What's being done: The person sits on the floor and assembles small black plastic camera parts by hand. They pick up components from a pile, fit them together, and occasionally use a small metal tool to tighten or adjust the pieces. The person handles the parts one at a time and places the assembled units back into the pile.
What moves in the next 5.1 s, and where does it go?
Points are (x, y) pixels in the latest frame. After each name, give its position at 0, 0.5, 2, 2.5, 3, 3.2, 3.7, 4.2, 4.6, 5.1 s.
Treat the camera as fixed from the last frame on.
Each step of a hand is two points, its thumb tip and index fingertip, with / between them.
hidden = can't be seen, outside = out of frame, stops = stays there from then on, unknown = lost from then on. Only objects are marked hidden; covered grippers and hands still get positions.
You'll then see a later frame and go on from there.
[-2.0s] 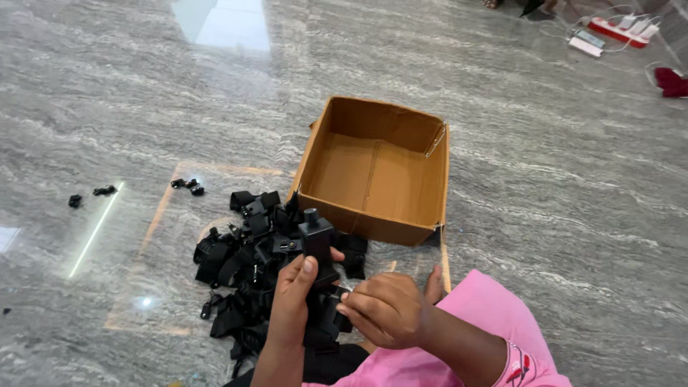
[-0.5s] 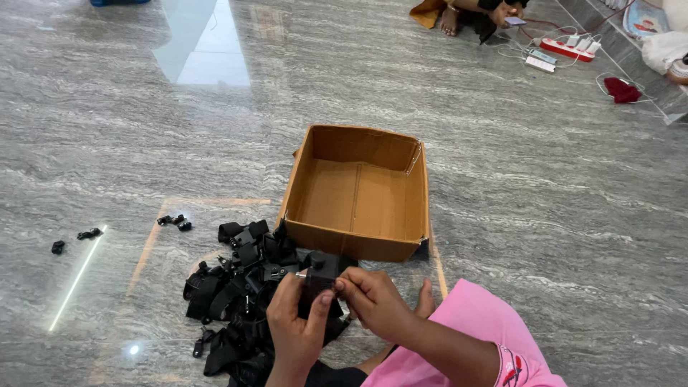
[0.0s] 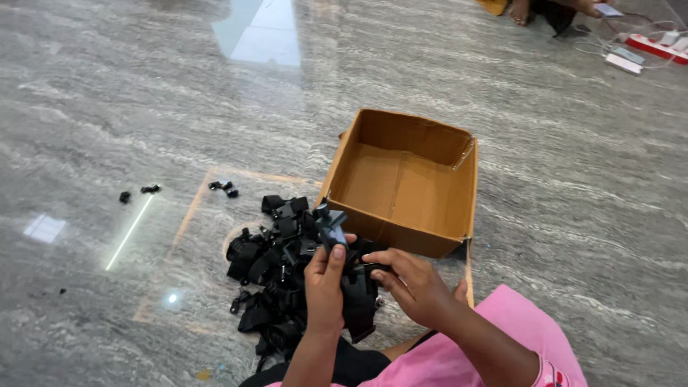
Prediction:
black plastic clamp mount with strap: (334, 242) (335, 247) (351, 253) (333, 240) (348, 238) (338, 237) (331, 240) (366, 242) (395, 264) (372, 245)
black thumb screw with metal shaft: (373, 267) (377, 271) (372, 272) (375, 263) (379, 270) (369, 267) (371, 264) (403, 267) (430, 288) (418, 271)
left hand: (338, 247)/(351, 239) (344, 252)/(349, 241) (357, 263)/(356, 253) (333, 241)/(351, 230) (356, 252)/(364, 237) (346, 246)/(357, 231) (333, 243)/(354, 233) (366, 248)/(390, 244) (398, 269)/(415, 261) (375, 250)/(396, 252)
right hand: (375, 276)/(369, 259) (374, 276)/(376, 265) (380, 262)/(383, 283) (375, 275)/(373, 256) (383, 261)/(389, 271) (378, 264)/(380, 273) (382, 267)/(375, 255) (405, 279)/(399, 264) (436, 287)/(454, 288) (422, 287)/(423, 271)

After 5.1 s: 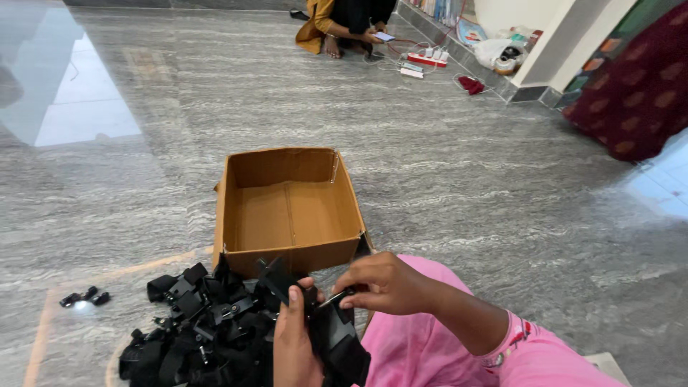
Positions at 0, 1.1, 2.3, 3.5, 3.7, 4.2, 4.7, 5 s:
black plastic clamp mount with strap: (288, 290) (245, 315) (265, 307) (268, 322) (264, 321) (256, 311) (258, 308) (250, 310)
black thumb screw with metal shaft: (339, 296) (325, 314) (313, 337) (321, 316) (319, 321) (313, 325) (307, 313) (304, 315)
left hand: (293, 294)/(313, 286) (239, 328)/(268, 285) (254, 323)/(293, 305) (282, 326)/(287, 305) (279, 324)/(284, 305) (256, 314)/(279, 299) (258, 315)/(284, 298) (250, 316)/(272, 295)
right hand: (348, 308)/(343, 293) (334, 318)/(331, 301) (322, 350)/(320, 333) (321, 325)/(329, 314) (318, 325)/(348, 318) (321, 329)/(306, 311) (319, 312)/(316, 305) (317, 318)/(315, 308)

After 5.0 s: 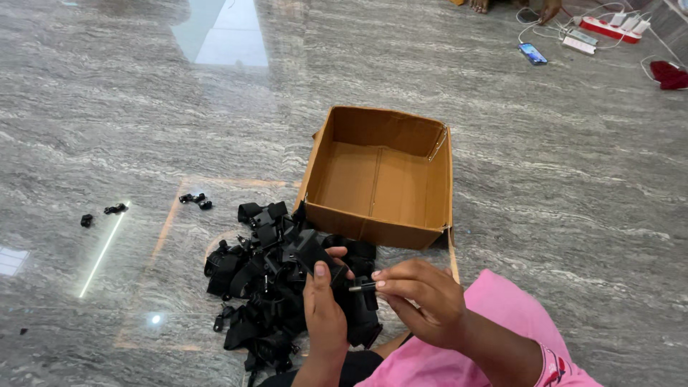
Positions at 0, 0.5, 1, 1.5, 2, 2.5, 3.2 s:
black plastic clamp mount with strap: (319, 261) (336, 266) (331, 275) (338, 259) (337, 258) (334, 257) (339, 258)
black thumb screw with metal shaft: (369, 286) (379, 299) (384, 291) (384, 288) (383, 281) (375, 281) (382, 279)
left hand: (318, 267)/(342, 255) (330, 273)/(358, 259) (334, 285)/(352, 265) (339, 267)/(366, 261) (338, 264)/(362, 259) (327, 259)/(355, 255) (336, 262)/(362, 257)
right hand: (381, 293)/(382, 284) (394, 305)/(397, 300) (387, 302)/(394, 280) (392, 271)/(387, 274) (386, 285)/(394, 286) (388, 292)/(379, 275) (388, 279)/(394, 278)

